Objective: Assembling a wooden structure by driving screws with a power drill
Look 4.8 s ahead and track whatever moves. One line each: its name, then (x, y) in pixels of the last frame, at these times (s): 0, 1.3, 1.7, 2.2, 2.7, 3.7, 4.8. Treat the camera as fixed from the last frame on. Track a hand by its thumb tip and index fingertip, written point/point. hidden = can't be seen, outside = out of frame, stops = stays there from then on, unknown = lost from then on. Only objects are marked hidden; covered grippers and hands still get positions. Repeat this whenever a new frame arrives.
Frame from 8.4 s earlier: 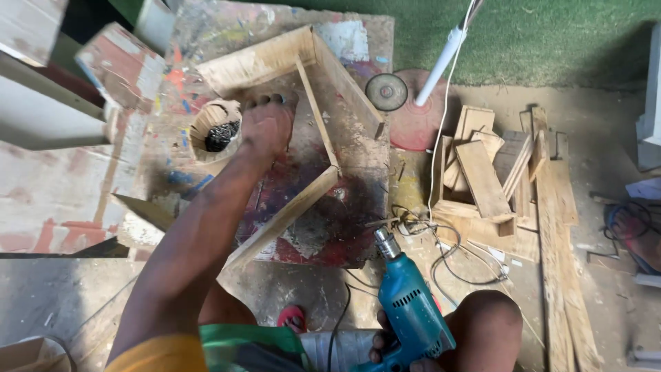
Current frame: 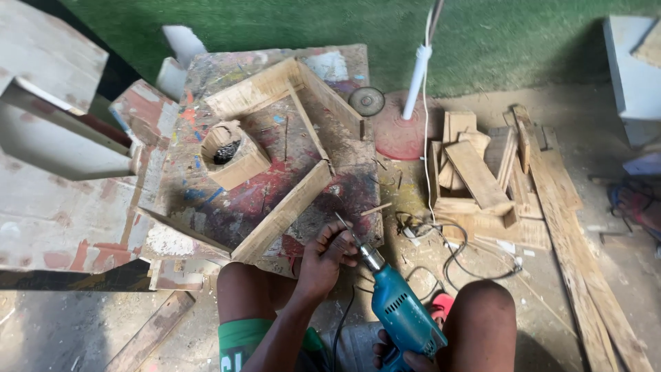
teal power drill: (402, 313) (388, 293) (365, 273) (363, 267) stops
three-plank wooden frame: (284, 212) (302, 203) (303, 195) stops
small metal screw: (340, 219) (329, 193) (333, 186) (333, 180) (332, 179) (333, 180) (331, 175)
left hand: (347, 238)/(352, 229) (330, 166)/(327, 144) (334, 130)/(307, 149) (325, 143)/(312, 154) (327, 144)/(317, 135) (324, 147)/(319, 138) (324, 142)/(311, 139)
right hand: (410, 350)/(389, 324) (391, 329)/(373, 306) (359, 306)/(345, 284) (356, 299)/(343, 280) (357, 298)/(345, 278) (359, 300)/(343, 282) (353, 298)/(348, 274)

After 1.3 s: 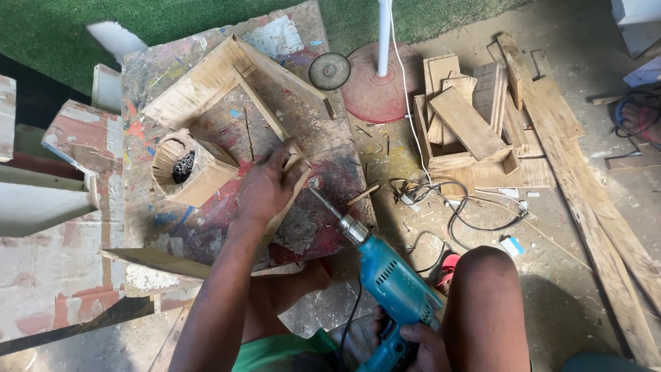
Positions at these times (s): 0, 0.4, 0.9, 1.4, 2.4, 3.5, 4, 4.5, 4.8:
teal power drill: (396, 286) (366, 271) stops
small metal screw: (312, 189) (314, 182) (313, 176) stops
left hand: (304, 163)/(296, 138) (300, 121)/(277, 146) (295, 135)/(285, 149) (298, 136)/(285, 127) (296, 140)/(289, 130) (293, 135)/(281, 132) (293, 137)/(280, 136) stops
right hand: (403, 327)/(382, 301) (365, 311)/(347, 287) (361, 304)/(344, 282) (362, 302)/(346, 280) (364, 304)/(345, 284) (356, 309)/(348, 277) (356, 313)/(349, 278) (358, 312)/(347, 278) (358, 306)/(352, 272)

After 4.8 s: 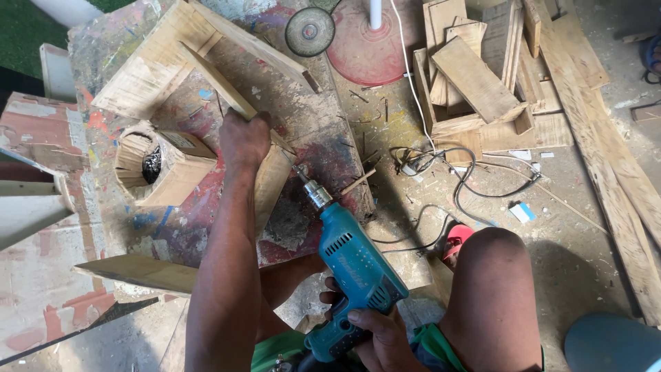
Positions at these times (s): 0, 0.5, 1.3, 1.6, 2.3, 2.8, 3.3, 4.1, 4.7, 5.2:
teal power drill: (356, 265) (357, 265) (357, 266) (356, 266) (354, 265) (356, 264) (353, 262) (354, 258) (353, 254) (352, 251)
right hand: (351, 310)/(345, 267) (349, 312)/(340, 273) (345, 311)/(337, 276) (343, 311)/(335, 283) (343, 309)/(337, 278) (348, 308)/(340, 282) (345, 307)/(338, 276) (347, 299)/(342, 270) (346, 296)/(342, 266) (343, 293)/(340, 265)

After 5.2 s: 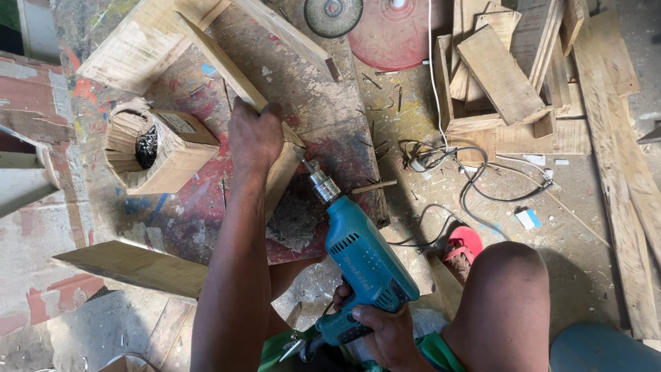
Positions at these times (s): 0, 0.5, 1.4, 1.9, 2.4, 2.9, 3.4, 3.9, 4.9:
teal power drill: (365, 259) (365, 256) (366, 248) (364, 242) (398, 260) (392, 257) (389, 256) (404, 247) (354, 195)
three-plank wooden frame: (278, 181) (278, 181) (278, 180) (279, 178) (279, 180) (276, 181) (272, 196) (237, 255) (240, 237)
left hand: (272, 110)/(264, 107) (273, 110)/(263, 106) (274, 108)/(262, 106) (274, 106)/(263, 107) (274, 106)/(258, 105) (292, 120)/(292, 128) (253, 95)/(266, 93) outside/(292, 362) (217, 296)/(210, 269)
right hand: (354, 305)/(350, 272) (355, 300)/(355, 262) (355, 290)/(355, 264) (372, 282)/(391, 233) (390, 312)/(386, 274) (386, 307)/(378, 277) (382, 306)/(376, 279) (394, 288)/(391, 269) (330, 247)/(341, 255)

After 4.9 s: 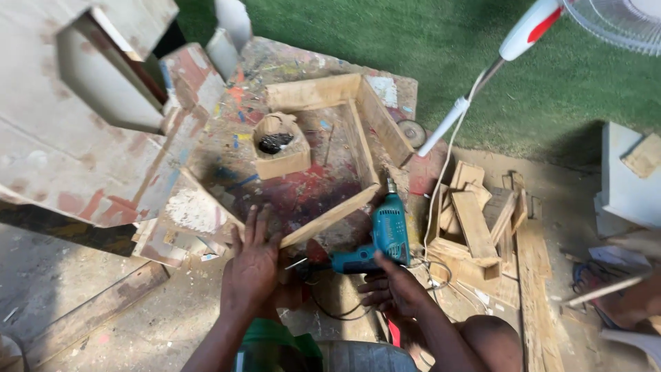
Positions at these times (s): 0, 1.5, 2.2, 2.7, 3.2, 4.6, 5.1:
teal power drill: (388, 236) (392, 244) (392, 244) (392, 244) (391, 234) (397, 307) (388, 325)
three-plank wooden frame: (326, 217) (307, 204) (306, 206) (307, 210) (297, 211) (341, 220) (341, 220)
left hand: (278, 255)/(279, 234) (263, 231)/(256, 206) (259, 230)/(252, 214) (256, 238)/(252, 215) (360, 192)/(339, 183) (381, 233)/(380, 250) (307, 250)/(328, 258)
right hand: (378, 251)/(366, 272) (357, 190)/(345, 182) (363, 190)/(354, 192) (367, 189)/(337, 176) (397, 254)/(425, 238) (409, 335)/(412, 276) unknown

